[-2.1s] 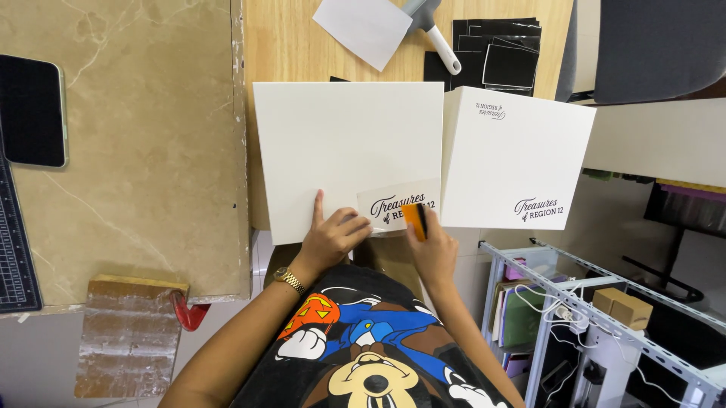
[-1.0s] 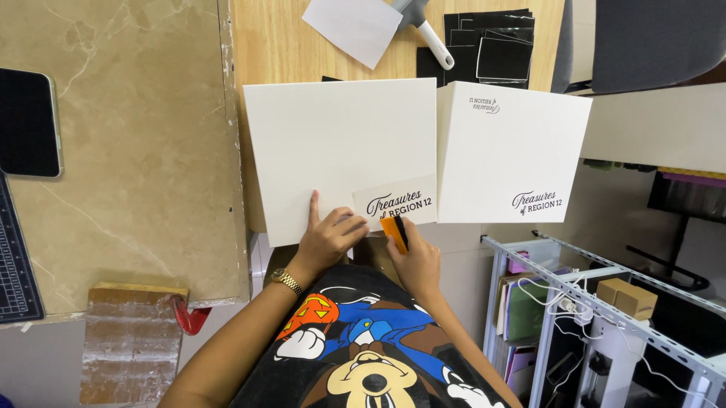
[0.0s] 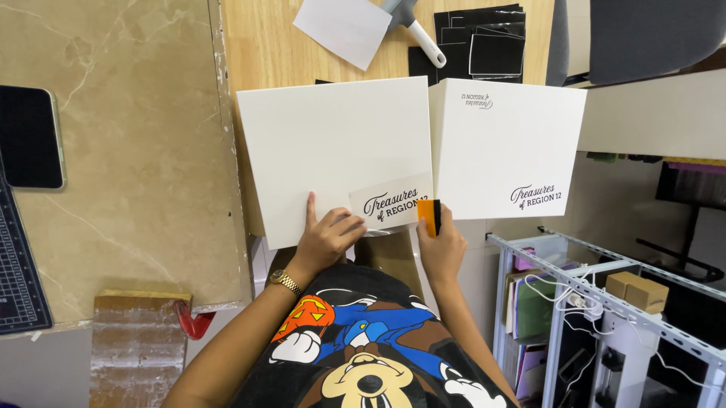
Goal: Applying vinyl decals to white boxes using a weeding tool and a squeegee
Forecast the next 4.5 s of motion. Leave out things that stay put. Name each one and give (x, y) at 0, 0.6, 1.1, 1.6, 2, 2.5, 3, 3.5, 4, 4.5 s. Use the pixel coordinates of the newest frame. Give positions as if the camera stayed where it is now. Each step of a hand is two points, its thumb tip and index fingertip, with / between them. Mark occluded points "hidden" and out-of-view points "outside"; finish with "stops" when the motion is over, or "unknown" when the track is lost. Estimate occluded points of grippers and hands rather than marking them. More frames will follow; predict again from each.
orange squeegee with black edge: (429, 216) (486, 230) (476, 245) (479, 243) (483, 245) (483, 243) (484, 243) (466, 198) (462, 190) (462, 190)
left hand: (364, 230)/(364, 227) (369, 227)/(367, 224) (375, 216)/(372, 213) (375, 212)/(372, 210) (373, 208)/(370, 209) (373, 207)/(373, 206) (377, 203)/(376, 202) (382, 201)/(380, 201) (389, 198)/(388, 193) (368, 235)/(348, 185)
right hand: (418, 222)/(432, 208) (488, 225)/(498, 222) (479, 240)/(488, 238) (482, 238)/(492, 236) (486, 240)/(495, 238) (487, 239)/(496, 237) (489, 239)/(499, 236) (465, 199)/(481, 190) (380, 230)/(395, 180) (377, 203)/(380, 197)

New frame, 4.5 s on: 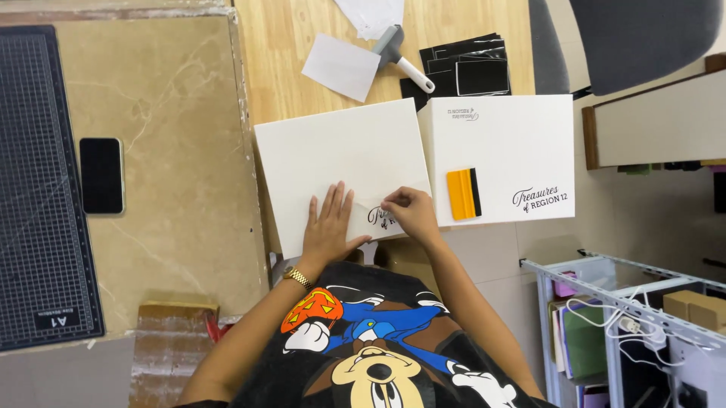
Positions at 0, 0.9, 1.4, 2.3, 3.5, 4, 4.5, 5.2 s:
clear transfer tape sheet: (392, 209) (401, 212) (404, 211) (416, 209) (432, 206) (445, 200) (458, 197) (468, 196)
right hand: (381, 207)/(383, 201) (400, 201)/(405, 197) (411, 200)/(416, 197) (431, 199)/(437, 198) (459, 199)/(464, 200) (471, 199)/(476, 200) (483, 197)/(489, 199) (498, 197)/(503, 200)

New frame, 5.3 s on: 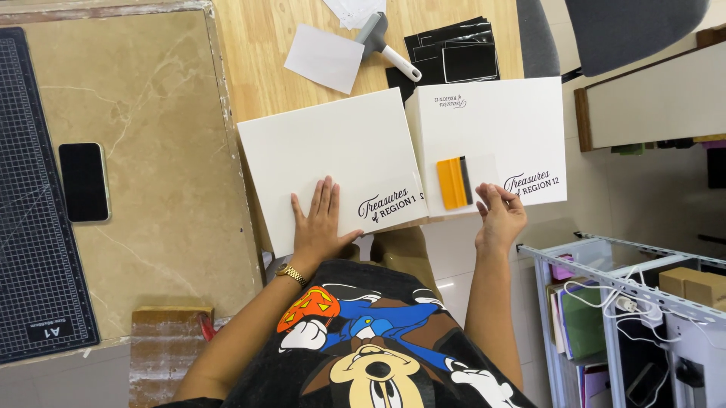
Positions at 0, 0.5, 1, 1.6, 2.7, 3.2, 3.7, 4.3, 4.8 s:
orange squeegee with black edge: (455, 182) (455, 182) (465, 183) (445, 190) (452, 184) (491, 178) stops
clear transfer tape sheet: (459, 186) (410, 197) (401, 208) (404, 200) (405, 194) (417, 196) (417, 193) (418, 196) (418, 199)
left hand: (364, 231)/(338, 186) (402, 220)/(392, 196) (407, 213)/(397, 194) (395, 206)/(396, 191) (394, 206)/(393, 191) (408, 206)/(414, 192) (406, 206)/(414, 193) (401, 205)/(410, 190) (397, 205)/(403, 190)
right hand: (489, 186)/(495, 188) (431, 197)/(436, 192) (455, 191)/(473, 176) (436, 199)/(442, 169) (443, 180)/(456, 155) (447, 177)/(443, 158) (421, 178)/(419, 175) (431, 183)/(432, 181) (433, 190)/(433, 188)

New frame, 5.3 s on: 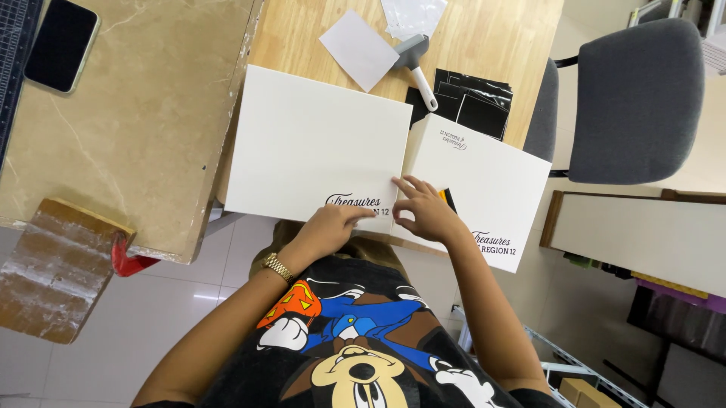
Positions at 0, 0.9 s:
left hand: (353, 220)/(373, 213) (349, 229)/(373, 230)
right hand: (397, 223)/(398, 220) (396, 238)/(392, 233)

